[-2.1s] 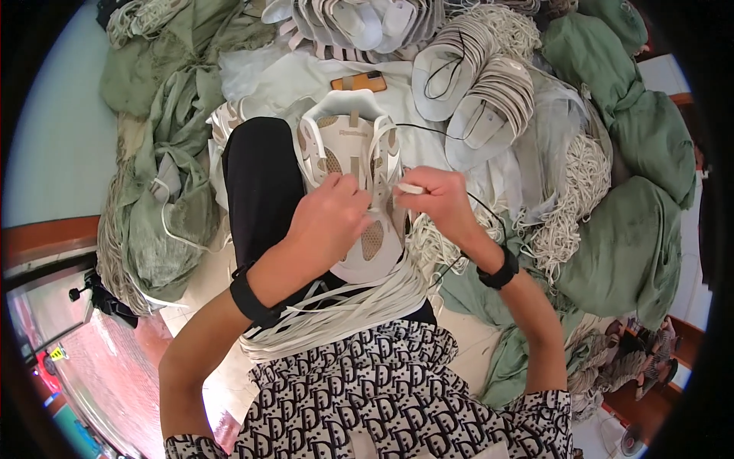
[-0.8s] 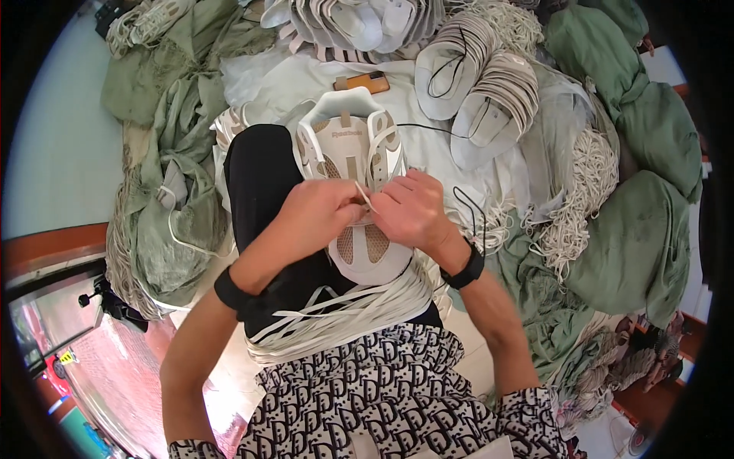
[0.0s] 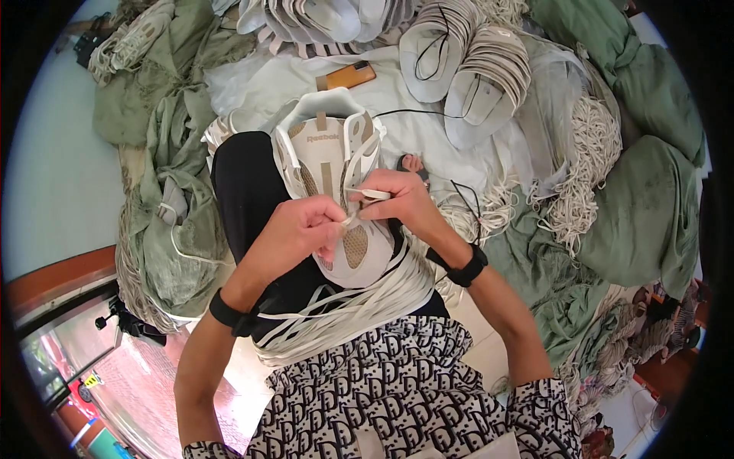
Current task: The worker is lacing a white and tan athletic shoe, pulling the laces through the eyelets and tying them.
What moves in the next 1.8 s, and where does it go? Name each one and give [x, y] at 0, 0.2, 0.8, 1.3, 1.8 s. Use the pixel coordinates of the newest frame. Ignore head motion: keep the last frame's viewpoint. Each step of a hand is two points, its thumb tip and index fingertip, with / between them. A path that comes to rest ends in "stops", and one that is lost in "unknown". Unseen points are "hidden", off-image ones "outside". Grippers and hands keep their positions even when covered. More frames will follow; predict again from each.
left hand: [341, 226]/[341, 229] [345, 222]/[348, 219] [353, 212]/[353, 214] [349, 180]/[343, 179] [360, 164]/[343, 169]
right hand: [363, 216]/[359, 200] [365, 219]/[364, 205] [381, 208]/[383, 188] [373, 222]/[371, 208] [374, 215]/[377, 202]

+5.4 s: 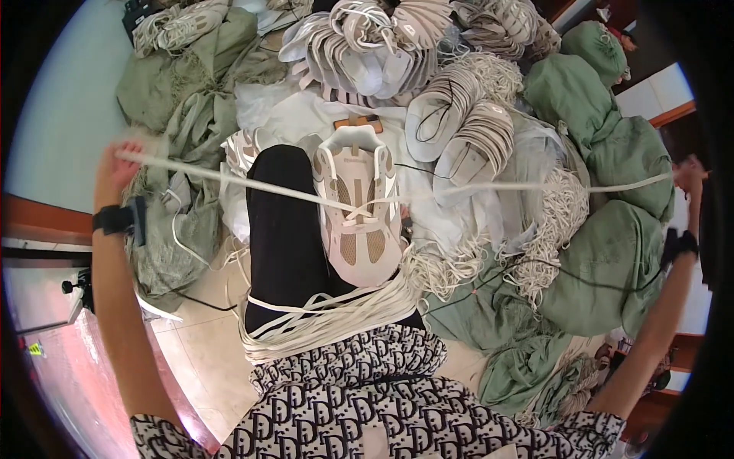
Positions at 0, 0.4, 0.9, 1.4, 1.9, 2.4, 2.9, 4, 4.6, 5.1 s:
white and tan athletic shoe: [359, 207] [359, 207] [359, 207] [359, 207] [359, 207] [359, 207] [359, 207] [364, 209] [355, 210] [338, 215]
flat white shoelace: [360, 211] [359, 213] [359, 217] [357, 210] [358, 188] [355, 226] [345, 211] [340, 232] [348, 241] [353, 237]
left hand: [115, 139]/[127, 140] [252, 199]/[254, 167] [296, 219]/[301, 214] [315, 196]/[317, 187] [29, 213]/[28, 197] [31, 241]/[30, 224] [96, 195]/[102, 179] [325, 222]/[324, 220] [327, 235]/[327, 225] [326, 226]/[318, 225]
right hand: [686, 180]/[682, 180] [432, 217]/[426, 194] [436, 195]/[439, 198] [441, 168]/[439, 164] [652, 163]/[648, 153] unknown

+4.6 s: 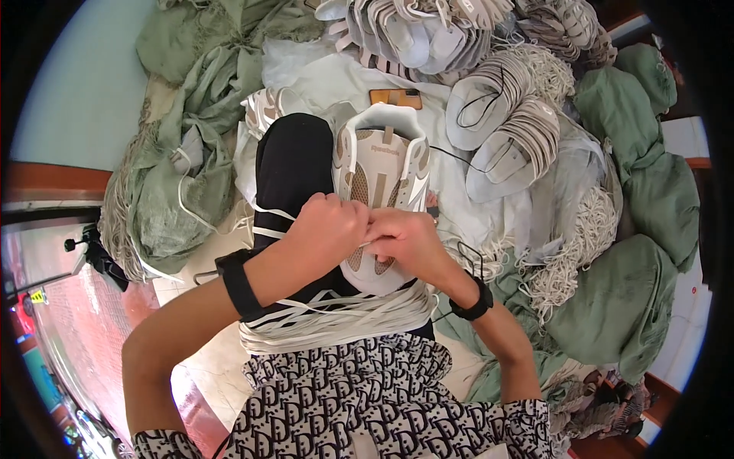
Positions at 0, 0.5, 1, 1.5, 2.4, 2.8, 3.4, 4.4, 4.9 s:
white and tan athletic shoe: [378, 195] [360, 196] [357, 192] [358, 197] [353, 195] [368, 194] [373, 208] [368, 203] [371, 201]
flat white shoelace: [367, 239] [373, 234] [384, 224] [388, 230] [397, 222] [345, 214] [374, 210] [383, 205] [392, 207]
left hand: [344, 227]/[345, 215] [344, 216]/[335, 213] [381, 191]/[377, 188] [392, 199]/[388, 205] [383, 202]/[383, 199] [347, 147]/[354, 138] [121, 131]/[120, 128] [341, 205]/[345, 198] [357, 214]/[367, 206]
right hand: [370, 247]/[369, 239] [401, 231]/[397, 223] [403, 219]/[406, 219] [400, 222]/[410, 219] [407, 215]/[407, 189] [365, 222]/[368, 208] [586, 180]/[584, 179] [477, 170]/[469, 161] [437, 201]/[426, 185]

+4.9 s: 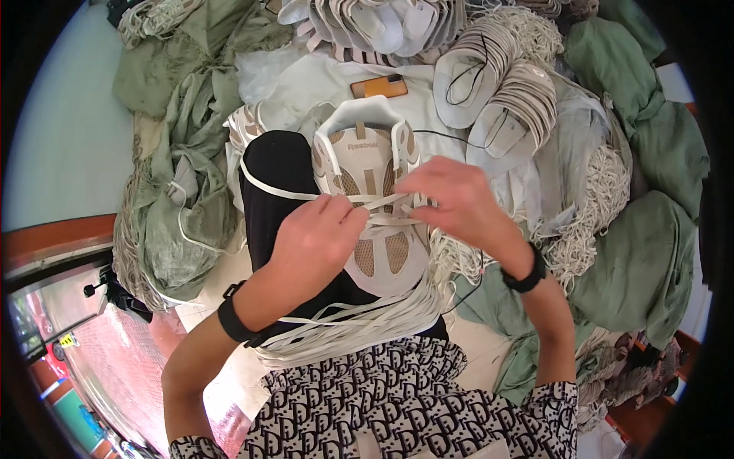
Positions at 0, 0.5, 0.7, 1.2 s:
right hand: [427, 198]/[411, 184] [391, 199]/[380, 190] [391, 201]/[378, 185] [389, 205]/[375, 185]

